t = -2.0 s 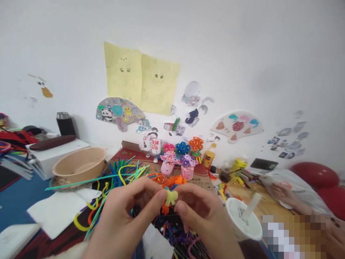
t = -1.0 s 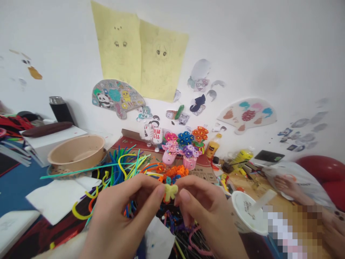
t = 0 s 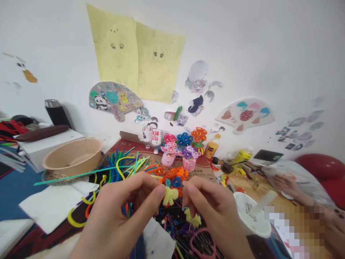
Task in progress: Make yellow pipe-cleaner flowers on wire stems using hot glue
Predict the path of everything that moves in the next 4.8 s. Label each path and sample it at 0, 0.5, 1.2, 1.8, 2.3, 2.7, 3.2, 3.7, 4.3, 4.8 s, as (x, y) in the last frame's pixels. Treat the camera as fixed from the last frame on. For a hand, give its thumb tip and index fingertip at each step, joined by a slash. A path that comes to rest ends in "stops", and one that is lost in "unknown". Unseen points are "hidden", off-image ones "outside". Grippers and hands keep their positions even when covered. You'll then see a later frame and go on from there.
small yellow pipe-cleaner floret: (170, 196) (173, 193) (174, 191) (174, 197) (175, 196) (175, 194) stops
left hand: (166, 189)/(163, 207) (168, 187)/(161, 211) (172, 197)/(167, 214) (172, 191)/(168, 206) (173, 191)/(169, 208) (173, 191)/(169, 208) (170, 191)/(165, 209) (170, 194)/(166, 200) (170, 191)/(170, 202) (170, 191)/(169, 203)
right hand: (182, 186)/(183, 205) (180, 195)/(175, 195) (173, 196)/(174, 204) (173, 201)/(176, 205) (174, 200)/(178, 204) (174, 198)/(176, 203) (173, 199)/(174, 203) (176, 194)/(178, 199) stops

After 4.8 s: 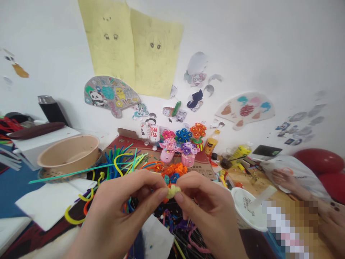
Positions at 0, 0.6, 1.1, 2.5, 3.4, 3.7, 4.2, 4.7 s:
small yellow pipe-cleaner floret: (173, 191) (166, 202) (167, 196) (169, 190) (172, 190) (171, 192) (170, 194) (170, 199)
left hand: (166, 190)/(165, 201) (168, 189)/(160, 212) (160, 188)/(160, 202) (169, 199)/(168, 213) (171, 193)/(169, 207) (168, 197)/(166, 210) (170, 194)/(168, 210) (170, 193)/(164, 206)
right hand: (173, 194)/(173, 198) (176, 194)/(169, 196) (169, 192)/(172, 206) (172, 191)/(171, 204) (175, 188)/(176, 201) (173, 192)/(175, 204) (173, 193)/(177, 208) (171, 195)/(174, 206)

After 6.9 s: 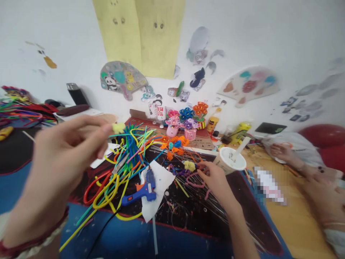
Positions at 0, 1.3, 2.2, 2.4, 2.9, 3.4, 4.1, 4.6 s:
small yellow pipe-cleaner floret: hidden (187, 166) (175, 158) (177, 157) (177, 159) (174, 159) (172, 158) (174, 161)
yellow pipe-cleaner flower on a stem: (189, 166) (187, 153) (181, 153) (182, 152) (178, 154) (172, 152) (172, 152) (176, 152)
right hand: (200, 170)/(197, 167) (198, 161)/(199, 159) (185, 163)/(194, 149) (184, 164)/(193, 151) (173, 167)/(176, 168) (174, 165)/(173, 169) (172, 165)/(170, 168) (175, 164)/(173, 170)

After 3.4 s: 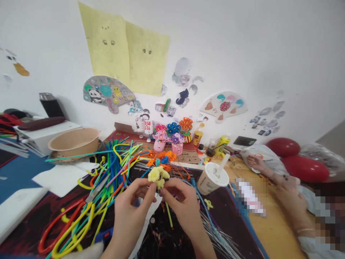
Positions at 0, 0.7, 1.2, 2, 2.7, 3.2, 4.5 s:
small yellow pipe-cleaner floret: (160, 183) (159, 182) (161, 186) (162, 196) (158, 191) (163, 186) (166, 226)
yellow pipe-cleaner flower on a stem: (159, 176) (159, 174) (163, 174) (160, 175) (165, 174) (163, 178) (174, 175)
left hand: (156, 187)/(155, 190) (157, 184)/(156, 188) (157, 187)/(158, 191) (153, 196)/(158, 200) (151, 193)/(152, 198) (158, 187)/(157, 193) (158, 219)/(162, 228)
right hand: (160, 190)/(159, 194) (159, 190)/(156, 194) (161, 189)/(160, 195) (162, 187)/(156, 200) (162, 185)/(163, 194) (160, 191)/(159, 198) (171, 187)/(168, 192)

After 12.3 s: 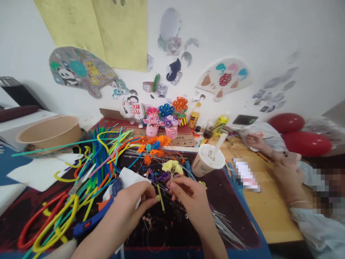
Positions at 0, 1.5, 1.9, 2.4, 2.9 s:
yellow pipe-cleaner flower on a stem: (172, 168) (147, 172) (147, 170) stops
left hand: (154, 198)/(152, 203) (144, 176)/(129, 162) (142, 177)/(129, 164) (146, 177)/(135, 166) (144, 175)/(134, 169)
right hand: (170, 184)/(167, 188) (145, 189)/(144, 196) (145, 188)/(144, 194) (144, 188)/(141, 195) (144, 187)/(140, 192)

